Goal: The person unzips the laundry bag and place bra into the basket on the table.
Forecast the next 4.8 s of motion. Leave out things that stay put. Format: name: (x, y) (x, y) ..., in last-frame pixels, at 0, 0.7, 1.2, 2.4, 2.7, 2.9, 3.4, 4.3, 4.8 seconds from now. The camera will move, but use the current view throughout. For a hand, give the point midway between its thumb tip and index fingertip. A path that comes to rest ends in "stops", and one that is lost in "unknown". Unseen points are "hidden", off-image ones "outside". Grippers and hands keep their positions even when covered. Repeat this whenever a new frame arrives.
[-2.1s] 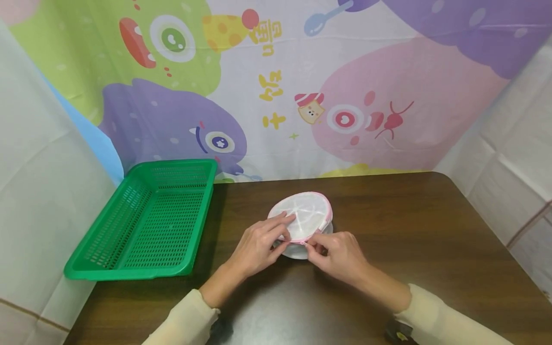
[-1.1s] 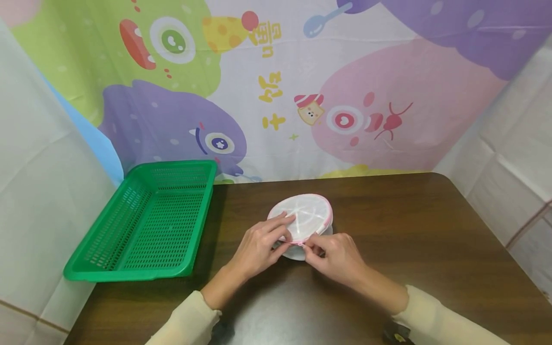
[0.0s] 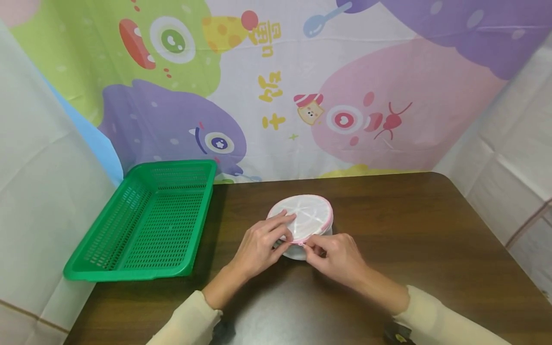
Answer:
left hand: (288, 237) (288, 238) (288, 240) (284, 225) (286, 225) (286, 225) (283, 222) (276, 221) (278, 229)
right hand: (306, 247) (303, 247) (304, 247) (307, 250) (309, 248) (310, 246) (315, 243) (316, 232) (321, 229)

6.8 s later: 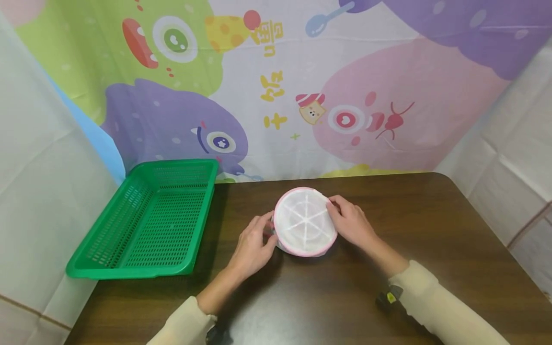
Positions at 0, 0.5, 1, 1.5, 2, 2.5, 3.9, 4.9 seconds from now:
left hand: (273, 221) (271, 214) (277, 217) (276, 219) (276, 223) (274, 220) (281, 232) (282, 235)
right hand: (322, 200) (325, 196) (320, 209) (316, 204) (314, 202) (313, 200) (295, 224) (299, 238)

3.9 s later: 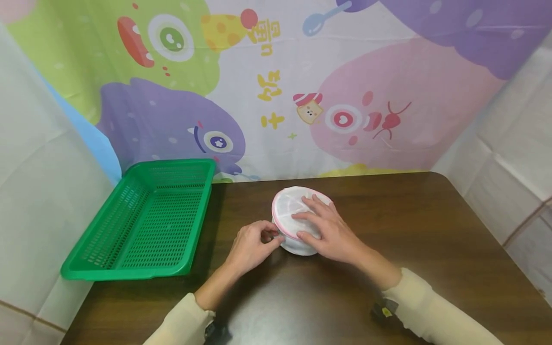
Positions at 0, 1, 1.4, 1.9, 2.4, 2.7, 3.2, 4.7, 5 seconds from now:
right hand: (293, 224) (297, 238) (298, 238) (297, 238) (297, 235) (297, 232) (300, 220) (324, 178) (328, 171)

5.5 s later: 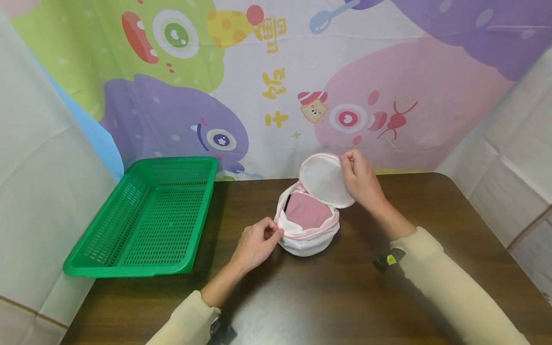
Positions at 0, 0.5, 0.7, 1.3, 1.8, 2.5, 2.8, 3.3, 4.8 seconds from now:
right hand: (337, 160) (337, 158) (339, 159) (332, 169) (325, 183) (320, 205) (326, 195) (344, 172) (328, 191)

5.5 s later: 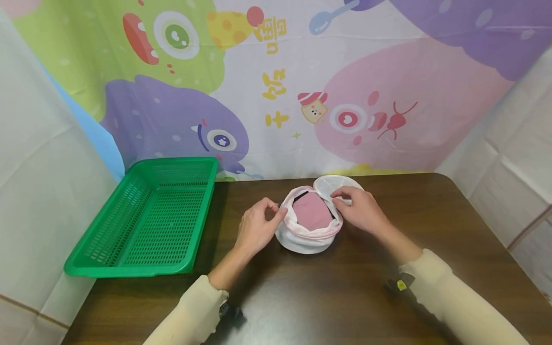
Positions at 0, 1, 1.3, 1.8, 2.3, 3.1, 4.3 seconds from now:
left hand: (279, 209) (269, 224) (272, 220) (289, 205) (299, 210) (290, 210) (289, 217)
right hand: (327, 198) (331, 208) (328, 207) (328, 200) (330, 204) (324, 211) (322, 215)

